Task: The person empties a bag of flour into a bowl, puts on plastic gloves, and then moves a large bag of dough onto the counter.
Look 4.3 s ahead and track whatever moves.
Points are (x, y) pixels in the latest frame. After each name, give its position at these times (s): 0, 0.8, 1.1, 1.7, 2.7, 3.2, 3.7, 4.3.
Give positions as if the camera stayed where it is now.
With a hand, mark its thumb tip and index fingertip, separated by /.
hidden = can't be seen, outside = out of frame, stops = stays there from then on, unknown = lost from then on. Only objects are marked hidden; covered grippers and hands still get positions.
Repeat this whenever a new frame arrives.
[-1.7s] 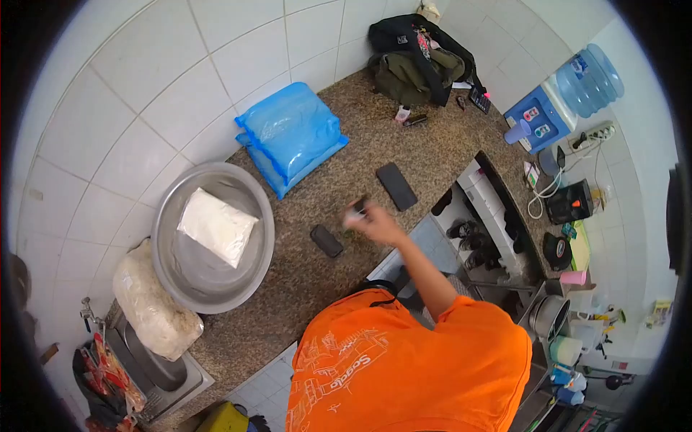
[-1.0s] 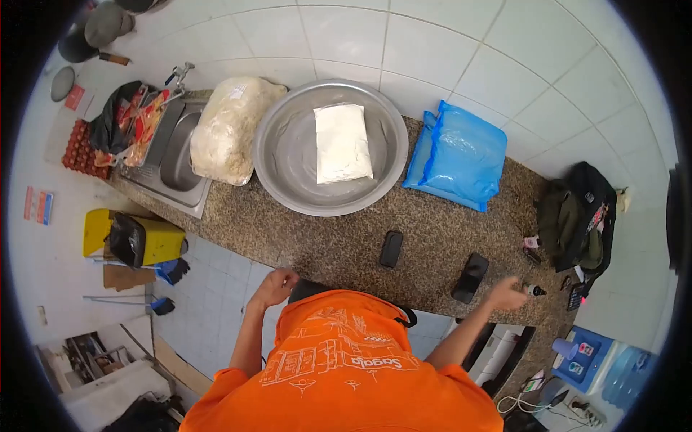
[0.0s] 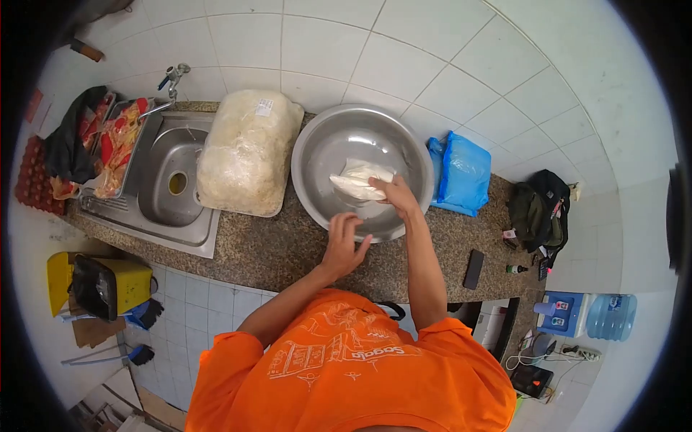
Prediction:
white bag of flour: (362, 181) (366, 198) (369, 204) (329, 234) hidden hidden hidden hidden
left hand: (372, 236)/(366, 221) (347, 225)/(345, 217) (270, 310)/(264, 308) (262, 383)/(254, 383) (198, 399)/(203, 396) (186, 428)/(191, 427) outside (97, 424)/(101, 425)
right hand: (370, 175)/(373, 178) (377, 214)/(386, 212) (329, 232)/(331, 222) (215, 334)/(217, 322) (127, 346)/(129, 344) (134, 366)/(135, 362) (116, 391)/(117, 388) (80, 388)/(81, 386)

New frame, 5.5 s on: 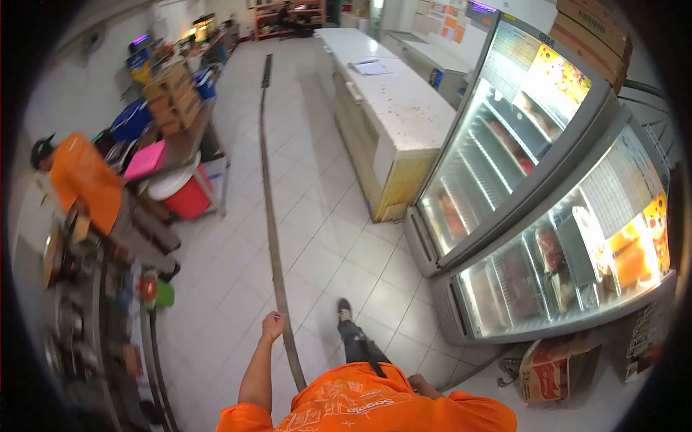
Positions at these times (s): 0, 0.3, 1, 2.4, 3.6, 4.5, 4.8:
left hand: (281, 313)/(278, 316) (285, 259)/(282, 265) (263, 144)/(262, 149) (197, 55)/(196, 56) (203, 44)/(196, 42) (196, 50)/(194, 51) (193, 52)/(189, 52)
right hand: (402, 380)/(404, 384) (378, 296)/(379, 298) (333, 163)/(335, 165) (194, 55)/(193, 55) (205, 42)/(201, 43) (193, 50)/(189, 52) (194, 47)/(192, 47)

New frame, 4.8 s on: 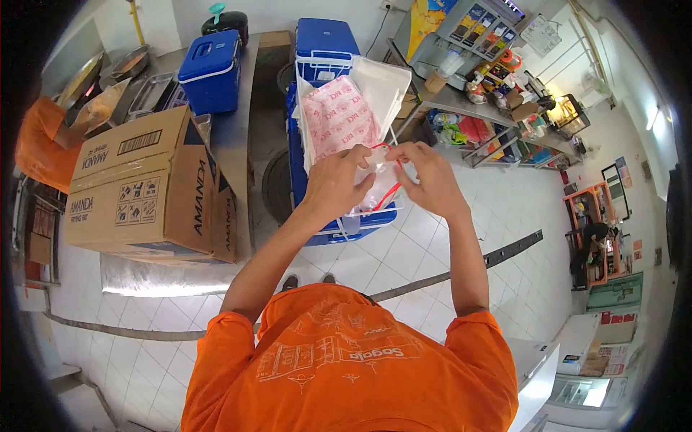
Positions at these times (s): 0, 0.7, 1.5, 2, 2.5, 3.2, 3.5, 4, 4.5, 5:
bunch of clear plastic gloves: (348, 216) (362, 213) (332, 244) (368, 208) (328, 262) (352, 210) (364, 202) (341, 230) (310, 291) (282, 351)
clear plastic glove: hidden hidden hidden hidden hidden hidden (414, 159) (423, 246) (370, 296) (341, 355)
left hand: (371, 174)/(367, 154) (366, 188)/(360, 151) (354, 191)/(355, 176) (368, 185)/(362, 173) (345, 250)/(339, 240) (362, 187)/(360, 163) (369, 184)/(368, 165) (372, 230)/(362, 190) (326, 275)/(322, 274) (288, 333)/(307, 324)
right hand: (400, 166)/(397, 154) (425, 218)/(423, 208) (391, 156)/(386, 153) (430, 183)/(432, 175) (391, 168)/(383, 160) (390, 153)/(385, 149) (410, 156)/(409, 150) (461, 198)/(474, 201) (383, 260)/(399, 255) (368, 326)/(377, 315)

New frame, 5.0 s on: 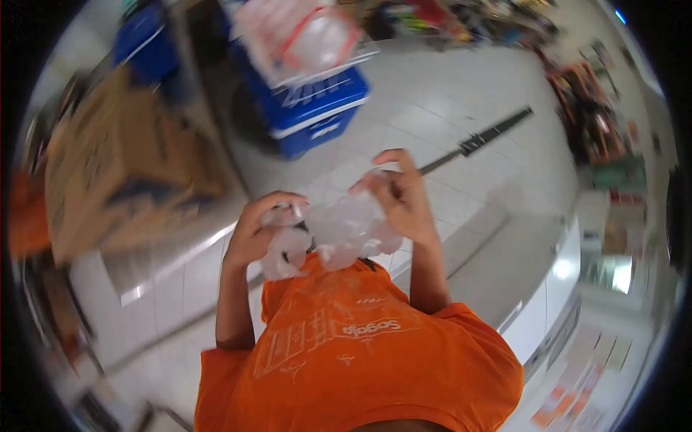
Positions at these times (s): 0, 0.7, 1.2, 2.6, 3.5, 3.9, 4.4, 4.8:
bunch of clear plastic gloves: (284, 244) (269, 397) outside outside (109, 429) (101, 421) hidden hidden
clear plastic glove: (351, 225) (276, 384) (212, 430) (137, 430) (105, 424) (96, 415) hidden hidden
left hand: (285, 220)/(302, 200) (250, 382)/(241, 372) (217, 431)/(217, 425) (136, 431)/(138, 431) (103, 424)/(104, 424) (99, 420)/(100, 421) unknown
right hand: (370, 180)/(375, 163) (245, 369)/(238, 358) (188, 431)/(183, 425) (136, 428)/(138, 427) (105, 422)/(106, 422) (93, 410)/(94, 413) unknown

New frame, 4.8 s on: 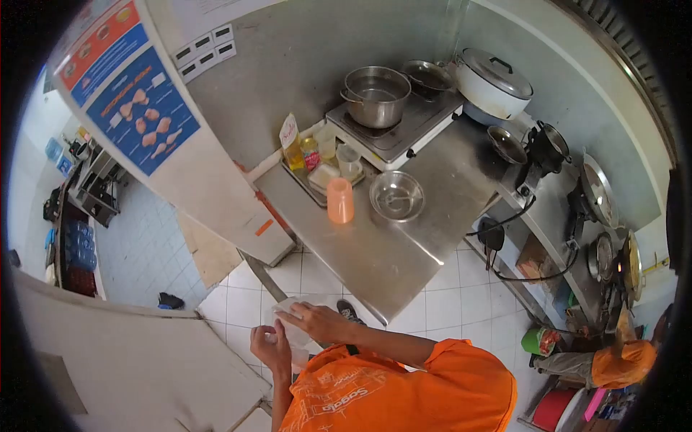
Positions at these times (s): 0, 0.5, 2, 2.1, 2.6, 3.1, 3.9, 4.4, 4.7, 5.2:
bunch of clear plastic gloves: (292, 348) (243, 316) (94, 208) (91, 205) (80, 199) (74, 193) (69, 179) (71, 170) stops
clear plastic glove: (297, 310) (232, 281) (86, 205) (87, 204) (77, 196) (73, 184) (69, 162) (72, 157) (75, 150) hidden
left hand: (278, 318)/(275, 328) (230, 303)/(226, 290) (96, 206)/(91, 196) (93, 203)/(89, 195) (81, 195)/(78, 192) (74, 186)/(74, 186) (70, 173)/(70, 172) (73, 166)/(72, 163) (75, 160)/(74, 158) (69, 164)/(69, 164)
right hand: (303, 321)/(280, 306) (239, 294)/(231, 290) (89, 196)/(85, 202) (90, 195)/(88, 202) (79, 186)/(77, 194) (77, 177)/(76, 182) (69, 152)/(71, 151) (73, 147)/(72, 147) (76, 141)/(77, 142) (64, 146)/(59, 150)

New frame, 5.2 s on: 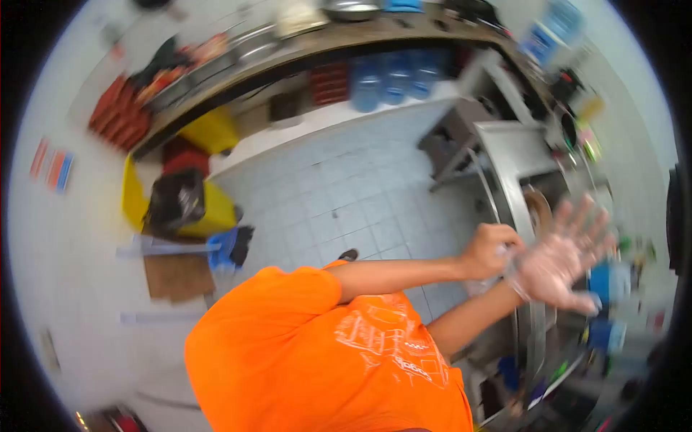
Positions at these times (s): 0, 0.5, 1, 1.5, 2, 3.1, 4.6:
bunch of clear plastic gloves: (487, 275) (439, 259) (448, 265) (466, 271) (462, 277) (441, 270) (472, 279)
left hand: (518, 249)/(519, 245) (491, 239)/(497, 234) (488, 250)/(494, 236) (479, 262)/(488, 257) (480, 264)/(480, 259) (456, 244)/(451, 251) (398, 269)/(395, 274)
right hand: (593, 313)/(612, 223) (602, 253)/(611, 178) (614, 292)/(634, 220) (557, 198)/(584, 209) (560, 239)/(575, 248) (477, 281)/(470, 284) (492, 296)/(484, 293)

